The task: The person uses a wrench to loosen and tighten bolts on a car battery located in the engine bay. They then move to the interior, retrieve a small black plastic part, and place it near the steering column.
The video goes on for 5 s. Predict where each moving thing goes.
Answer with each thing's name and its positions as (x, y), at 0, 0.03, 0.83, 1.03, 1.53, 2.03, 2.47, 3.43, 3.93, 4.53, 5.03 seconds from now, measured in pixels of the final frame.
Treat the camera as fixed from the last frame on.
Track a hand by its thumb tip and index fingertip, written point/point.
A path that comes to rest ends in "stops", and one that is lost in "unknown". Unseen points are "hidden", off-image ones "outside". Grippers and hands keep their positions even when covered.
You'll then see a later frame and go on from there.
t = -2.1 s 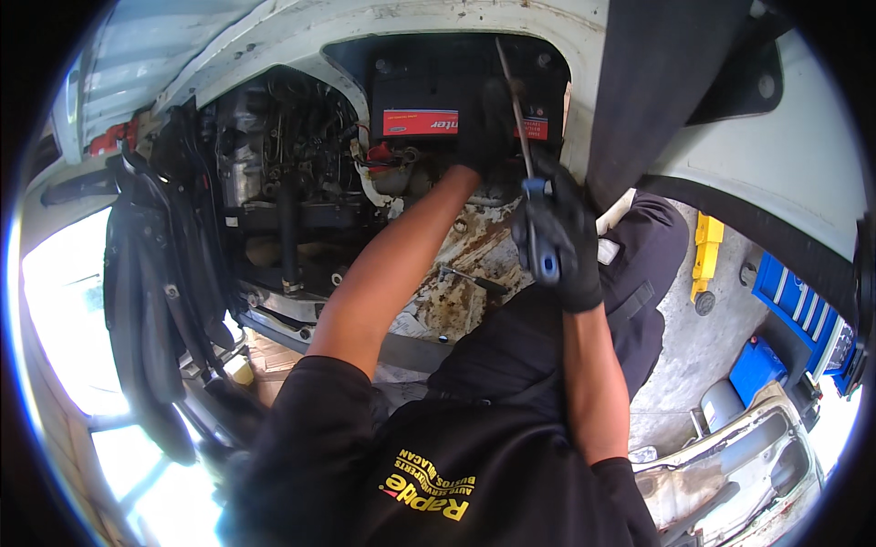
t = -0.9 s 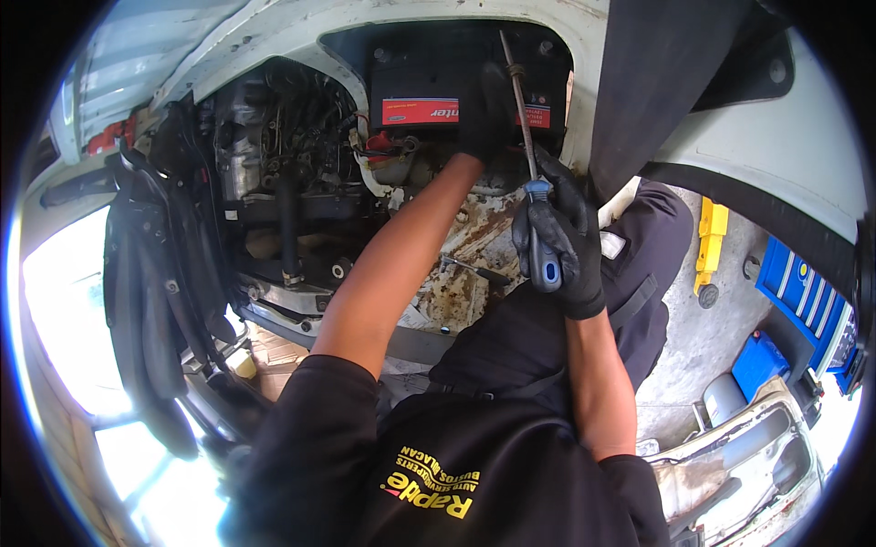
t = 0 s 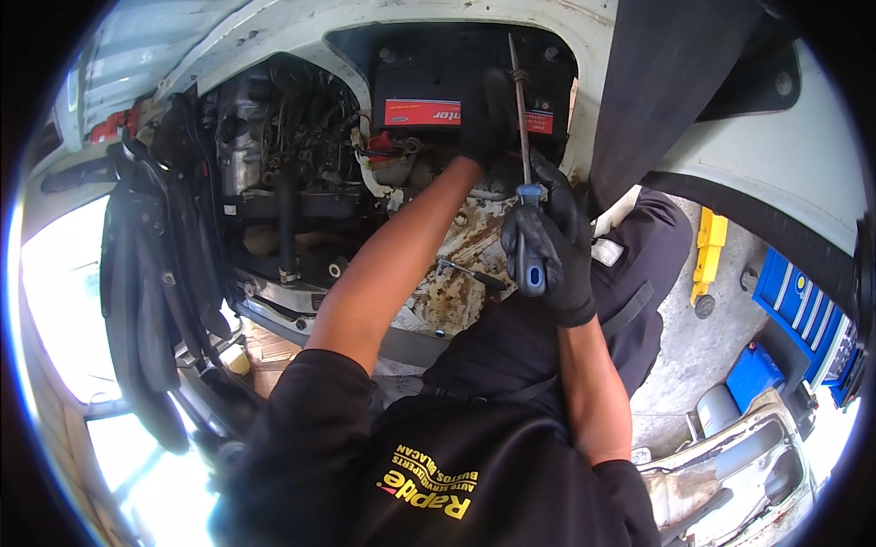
long screwdriver with blue and black handle: (527, 172) (527, 167) (530, 172) (541, 125) (530, 131) (535, 162) (553, 174) (588, 158) (562, 138) (545, 139) (548, 171)
metal battery terminal clamp: (520, 75) (520, 76) (526, 80) (538, 80) (532, 79) (527, 78) (532, 73) (564, 83) (554, 85) (540, 86) (538, 83)
left hand: (497, 78)/(512, 93) (502, 79)/(515, 96) (505, 82)/(521, 92) (519, 84)/(530, 96) (509, 78)/(528, 85) (514, 80)/(526, 85) (525, 84)/(531, 78) (552, 92)/(554, 92) (537, 82)/(545, 102) (524, 83)/(533, 94) (524, 83)/(537, 90)
right hand: (527, 203)/(526, 158) (532, 191)/(531, 149) (529, 202)/(528, 160) (543, 149)/(540, 113) (531, 157)/(532, 120) (544, 181)/(532, 144) (558, 207)/(554, 162) (593, 218)/(592, 190) (575, 187)/(563, 142) (560, 172)/(551, 128) (549, 199)/(549, 153)

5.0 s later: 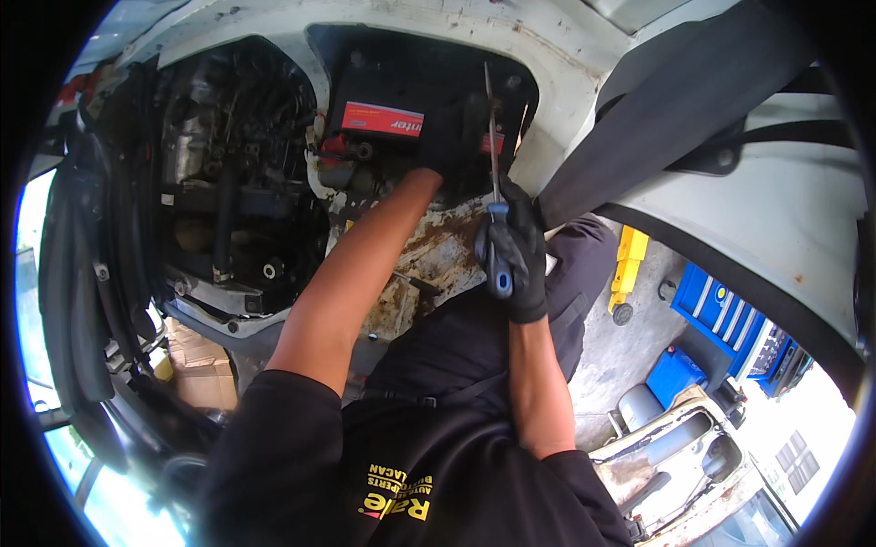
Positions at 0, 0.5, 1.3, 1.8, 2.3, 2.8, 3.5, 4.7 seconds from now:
long screwdriver with blue and black handle: (495, 189) (505, 183) (501, 175) (504, 149) (507, 153) (500, 166) (522, 303) hidden
metal battery terminal clamp: (493, 104) (495, 104) (493, 106) (491, 97) (497, 102) (493, 101) hidden (457, 101)
left hand: (481, 103)/(489, 110) (483, 105)/(487, 113) (481, 105)/(481, 118) (480, 113)/(481, 102) (486, 118)/(487, 97) (484, 108)/(480, 109) (473, 94)/(479, 91) (462, 109)/(465, 101)
right hand: (497, 215)/(496, 171) (510, 208)/(506, 165) (502, 200)/(500, 160) (510, 197)/(509, 151) (517, 190)/(503, 149) (495, 199)/(499, 162) (517, 336)/(520, 294) (454, 246)/(452, 232)

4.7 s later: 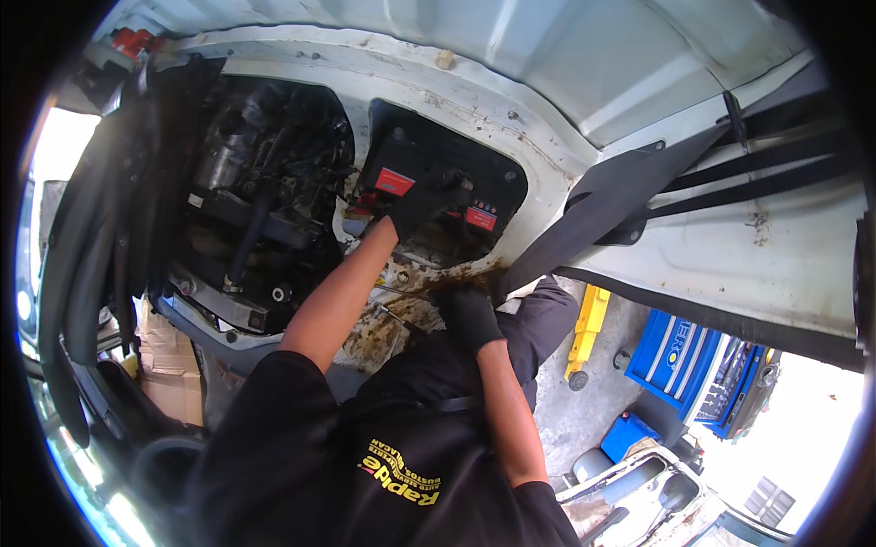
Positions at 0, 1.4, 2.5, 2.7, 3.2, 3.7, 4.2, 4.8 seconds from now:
metal battery terminal clamp: (465, 185) (453, 209) (514, 186) (513, 185) (510, 191) (507, 188) (486, 185) hidden
left hand: (468, 192)/(470, 186) (456, 185)/(456, 190) (493, 173)/(492, 169) (497, 172)/(494, 168) (500, 178)/(497, 177) (488, 176)/(492, 164) (486, 169)/(485, 152) (493, 177)/(497, 162)
right hand: (443, 299)/(443, 288) (458, 227)/(458, 209) (505, 207)/(511, 201) (505, 208)/(520, 189) (494, 213)/(519, 188) (491, 207)/(513, 184) (483, 211)/(490, 207) (429, 259)/(435, 246)

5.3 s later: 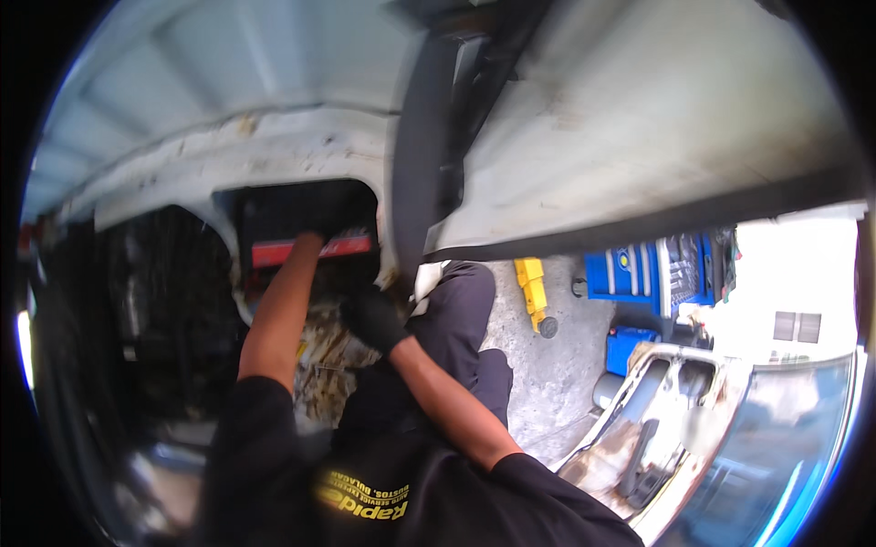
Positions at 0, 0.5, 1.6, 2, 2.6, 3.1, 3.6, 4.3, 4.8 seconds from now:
shallow blue drawer of sockets and wrenches: (680, 271) (680, 271) (673, 223) (681, 226) stops
deep blue drawer with tool case and cords: hidden hidden (606, 233) (606, 233) (606, 233) (597, 237) (597, 236) (566, 238) (564, 240)
left hand: (363, 204)/(361, 188) (311, 222)/(311, 203) (476, 257)/(479, 251) (480, 222)/(480, 218) (470, 257)/(464, 259) (529, 271)/(517, 282) (538, 257)/(524, 272) (543, 253)/(528, 262) (564, 255)/(552, 264)
right hand: (346, 309)/(345, 293) (550, 337)/(550, 331) (659, 276)/(668, 272) (629, 273)/(629, 275) (613, 255)/(608, 254) (609, 258)/(604, 255) (604, 260)/(592, 253) (548, 269)/(541, 257) (542, 269)/(533, 260)

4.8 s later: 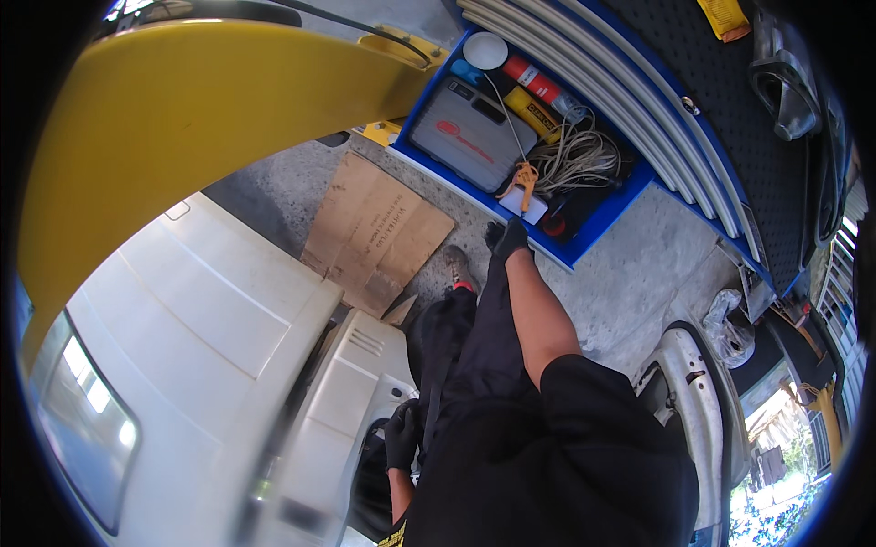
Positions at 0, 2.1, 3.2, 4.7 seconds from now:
deep blue drawer with tool case and cords: (513, 157) (557, 114) hidden hidden
left hand: (411, 409)/(418, 404) (503, 395)/(504, 390) outside (501, 508)/(497, 508)
right hand: (515, 216)/(495, 219) (491, 175)/(495, 177) (411, 398)/(411, 393) (393, 357)/(387, 355)

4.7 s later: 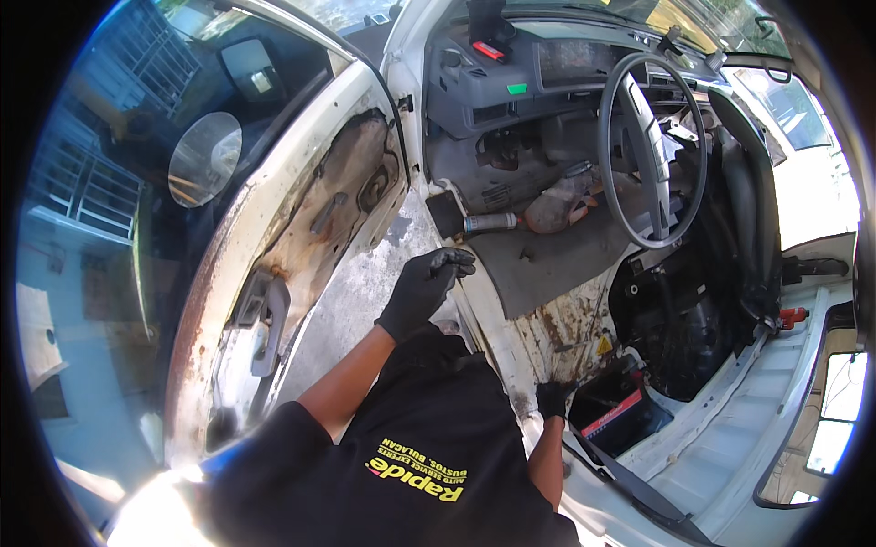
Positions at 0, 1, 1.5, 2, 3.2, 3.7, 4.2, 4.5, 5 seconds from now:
left hand: (457, 273)/(473, 262) (449, 110)/(461, 104) (445, 100)/(456, 99) (447, 101)/(456, 103) (452, 58)/(435, 43) (434, 38)/(429, 26) (435, 39)/(416, 34) (440, 29)/(418, 35) (556, 188)/(564, 166)
right hand: (542, 392)/(551, 390) (537, 390)/(575, 383) (536, 388)/(573, 387) (536, 392)/(572, 388) (533, 391)/(569, 388) (535, 388)/(573, 385) stops

